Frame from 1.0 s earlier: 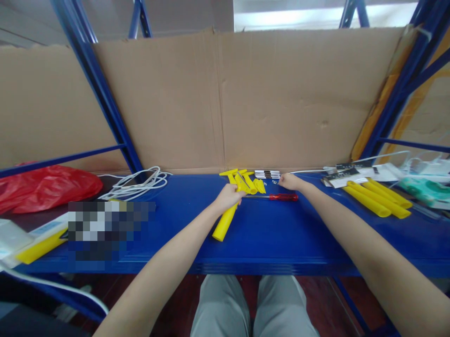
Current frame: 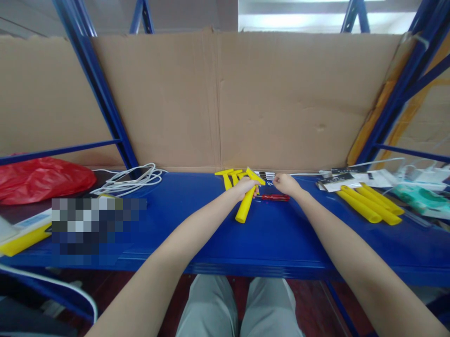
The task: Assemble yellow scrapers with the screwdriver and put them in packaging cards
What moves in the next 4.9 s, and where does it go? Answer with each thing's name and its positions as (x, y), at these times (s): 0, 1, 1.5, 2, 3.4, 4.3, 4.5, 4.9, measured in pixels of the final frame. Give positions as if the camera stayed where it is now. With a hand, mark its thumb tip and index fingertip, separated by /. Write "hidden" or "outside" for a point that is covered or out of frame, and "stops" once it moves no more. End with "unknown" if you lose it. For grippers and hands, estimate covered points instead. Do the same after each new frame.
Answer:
yellow scraper handle: (248, 197) (207, 196) (218, 199) (224, 203) (221, 188) (212, 183) stops
red-handled screwdriver: (265, 198) (265, 198) (265, 198) (265, 198) (263, 197) (252, 187) stops
left hand: (260, 185)/(260, 185) (221, 183)/(225, 181) (230, 198)/(239, 187) (237, 202)/(246, 190) (226, 183)/(229, 177) (212, 185)/(213, 177) stops
right hand: (275, 182)/(273, 184) (275, 188)/(266, 192) (277, 188)/(267, 190) (273, 189)/(261, 188) (264, 200)/(269, 199) (257, 192)/(262, 193) stops

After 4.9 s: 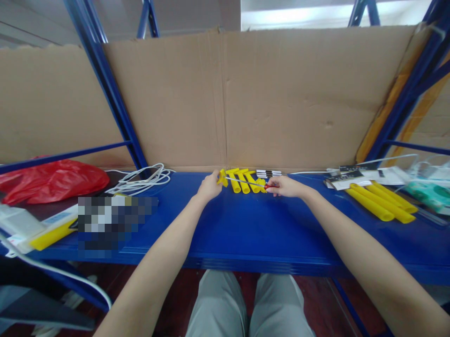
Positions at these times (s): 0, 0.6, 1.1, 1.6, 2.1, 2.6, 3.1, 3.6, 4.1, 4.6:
yellow scraper handle: (219, 183) (219, 183) (220, 183) (221, 183) (215, 197) stops

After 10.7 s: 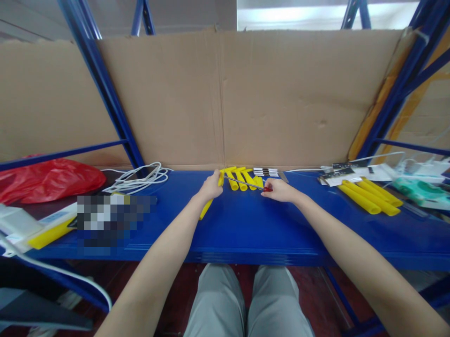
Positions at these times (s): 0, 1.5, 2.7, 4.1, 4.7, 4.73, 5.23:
yellow scraper handle: (212, 197) (233, 185) (237, 187) (238, 185) (230, 178) (230, 178) (233, 179)
left hand: (218, 188)/(222, 178) (236, 187)/(243, 179) (242, 186)/(250, 178) (240, 186)/(246, 177) (231, 181)/(233, 172) (231, 181)/(233, 172) (233, 183)/(237, 173)
right hand: (263, 192)/(265, 191) (251, 187)/(250, 187) (250, 180)/(254, 184) (254, 181)/(253, 186) (273, 179)/(271, 182) (276, 180)/(274, 183) (280, 180)/(278, 184)

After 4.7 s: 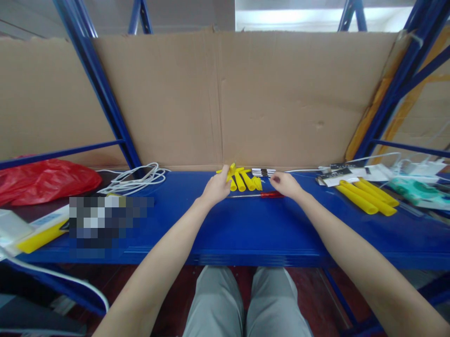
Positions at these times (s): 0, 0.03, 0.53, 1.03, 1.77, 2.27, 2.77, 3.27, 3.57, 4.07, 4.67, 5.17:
yellow scraper handle: (227, 179) (227, 179) (231, 180) (230, 180) (234, 192) (261, 189) (256, 186) (219, 184) (224, 184) (233, 186) (230, 192) (230, 192)
left hand: (229, 182)/(231, 173) (229, 182)/(231, 173) (231, 184)/(234, 174) (232, 184)/(235, 174) (247, 179)/(246, 171) (271, 178)/(273, 178) (265, 176)/(267, 173) (227, 175)/(230, 160) (229, 182)/(237, 168) (235, 187)/(246, 177) (238, 189)/(248, 180) (238, 189)/(249, 179)
right hand: (271, 180)/(269, 183) (274, 180)/(272, 184) (277, 181)/(276, 185) (276, 181)/(275, 184) (279, 179)/(276, 180) (283, 179)/(277, 180) (283, 179)/(276, 179) (273, 186)/(263, 189) (271, 185)/(260, 188) (268, 181)/(260, 183) (254, 182)/(252, 184) (255, 182)/(253, 183)

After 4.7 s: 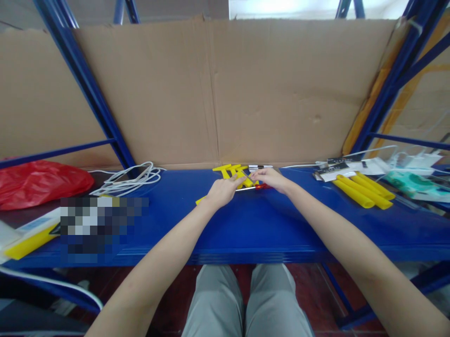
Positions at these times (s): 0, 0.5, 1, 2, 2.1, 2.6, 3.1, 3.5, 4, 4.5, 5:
yellow scraper handle: (227, 189) (227, 189) (228, 189) (228, 190) (229, 190) (229, 189) (229, 187) (228, 180) (231, 180) (211, 170) (186, 192)
yellow scraper clamp plate: hidden hidden hidden hidden hidden hidden (248, 179) (241, 172) (248, 175) (259, 163) (257, 164)
metal scraper blade: (248, 176) (250, 176) (276, 168) (279, 172) (279, 172) (278, 172) (278, 172) (278, 172) (278, 172) hidden hidden
left hand: (235, 186)/(246, 177) (235, 187)/(246, 176) (234, 186)/(246, 176) (237, 188)/(249, 178) (239, 188)/(251, 179) (241, 187)/(253, 178) (239, 184)/(243, 176) (235, 179)/(235, 181) (238, 179)/(237, 184) (215, 170)/(215, 168) (198, 185)/(200, 178)
right hand: (251, 179)/(249, 181) (253, 179)/(250, 180) (276, 162)/(274, 165) unknown

